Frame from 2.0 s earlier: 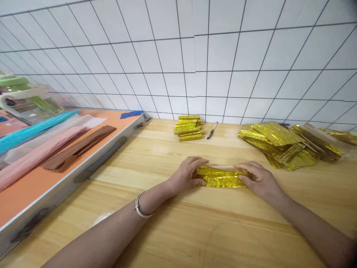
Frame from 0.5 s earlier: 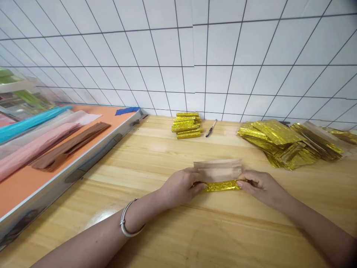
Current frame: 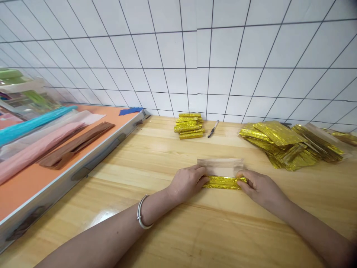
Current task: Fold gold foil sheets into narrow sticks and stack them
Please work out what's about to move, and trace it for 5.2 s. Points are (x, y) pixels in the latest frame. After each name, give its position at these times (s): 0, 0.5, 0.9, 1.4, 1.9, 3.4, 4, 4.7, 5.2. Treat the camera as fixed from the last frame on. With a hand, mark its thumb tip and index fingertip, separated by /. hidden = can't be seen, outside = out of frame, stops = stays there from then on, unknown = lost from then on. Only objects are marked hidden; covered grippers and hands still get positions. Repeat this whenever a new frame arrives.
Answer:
gold foil sheet: (221, 174) (221, 174) (222, 179) (222, 179) (220, 189) (219, 193) (219, 193) (216, 193) (216, 192)
left hand: (207, 178)/(203, 179) (207, 180)/(206, 155) (207, 178)/(212, 172) (208, 180)/(209, 178) (219, 206)/(216, 199) (215, 222)/(223, 189) (212, 216)/(223, 187) (212, 213)/(223, 187) (210, 214)/(222, 182)
right hand: (241, 182)/(238, 180) (241, 182)/(235, 173) (241, 182)/(234, 176) (238, 189)/(234, 182) (230, 198)/(226, 181) (229, 214)/(222, 179) (229, 215)/(221, 180) (222, 215)/(216, 178) (222, 215)/(215, 180)

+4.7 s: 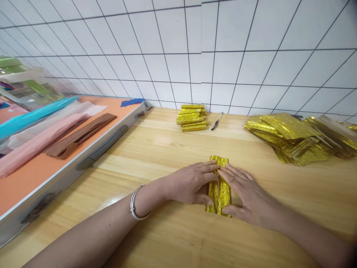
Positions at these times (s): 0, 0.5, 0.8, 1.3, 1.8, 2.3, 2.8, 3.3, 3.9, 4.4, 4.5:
left hand: (215, 206)/(227, 181) (213, 207)/(226, 176) (213, 208)/(224, 177) (211, 209)/(219, 182) (210, 210)/(219, 184) (210, 210)/(219, 186) (213, 206)/(219, 188) (212, 208)/(220, 190) (210, 210)/(222, 196) stops
right hand: (225, 209)/(220, 172) (225, 208)/(219, 173) (225, 209)/(222, 176) (227, 210)/(220, 181) (227, 209)/(220, 181) (226, 208)/(219, 178) stops

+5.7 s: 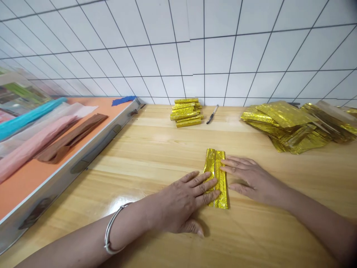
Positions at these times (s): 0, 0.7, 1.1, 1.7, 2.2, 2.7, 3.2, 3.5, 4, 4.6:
right hand: (232, 187)/(221, 168) (230, 179)/(221, 163) (226, 180)/(216, 163) (213, 169)/(206, 158) (204, 156)/(207, 153) (219, 153)/(219, 147) (216, 156)/(208, 151) (216, 178)/(204, 160) stops

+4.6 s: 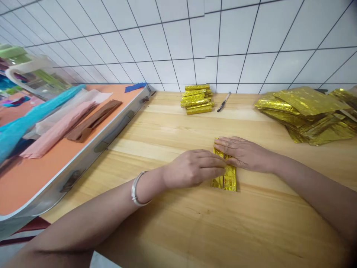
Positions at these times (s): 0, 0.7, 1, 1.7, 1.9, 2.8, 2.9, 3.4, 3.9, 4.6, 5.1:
left hand: (214, 175)/(227, 175) (230, 179)/(232, 180) (232, 181)/(240, 180) (226, 212)/(241, 188) (225, 216)/(240, 187) unknown
right hand: (227, 163)/(215, 147) (227, 161)/(215, 148) (227, 162)/(215, 147) (227, 162)/(215, 146) (230, 165)/(216, 146) (233, 143)/(229, 131) (234, 141)/(229, 131) (227, 159)/(217, 145) (226, 160)/(215, 146) stops

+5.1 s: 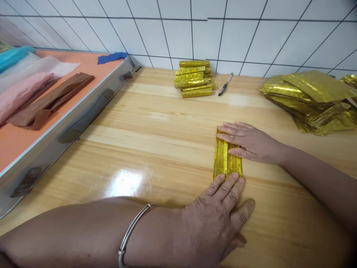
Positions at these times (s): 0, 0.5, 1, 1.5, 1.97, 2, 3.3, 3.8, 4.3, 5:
gold foil sheet: (228, 154) (230, 155) (237, 158) (243, 164) (247, 164) (246, 164) (244, 153) (243, 152) (241, 152) (244, 151)
left hand: (249, 242)/(254, 201) (252, 244)/(256, 204) (245, 205)/(240, 194) (262, 223)/(244, 168) (263, 231)/(246, 166) (264, 232)/(247, 166) unknown
right hand: (230, 152)/(217, 136) (231, 148)/(218, 135) (257, 150)/(244, 139) (267, 167)/(259, 151) (257, 177)/(249, 153) (252, 179)/(244, 154) (254, 156)/(257, 137) (247, 172)/(243, 143) (247, 172)/(244, 143) unknown

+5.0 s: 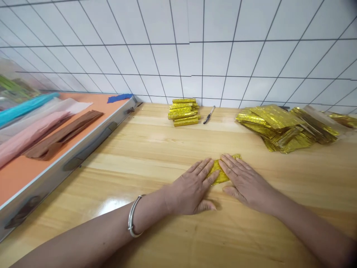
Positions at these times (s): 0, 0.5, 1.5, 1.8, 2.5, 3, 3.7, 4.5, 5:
gold foil sheet: (220, 169) (223, 170) (222, 172) (219, 172) (220, 172) (219, 172) (225, 171) (227, 168) (222, 167)
left hand: (218, 211)/(221, 172) (217, 214)/(219, 174) (217, 213)/(219, 175) (210, 216)/(215, 175) (224, 221)/(234, 187) (206, 238)/(217, 204) (230, 197)/(222, 166) (238, 180)/(232, 160) (237, 180)/(231, 158)

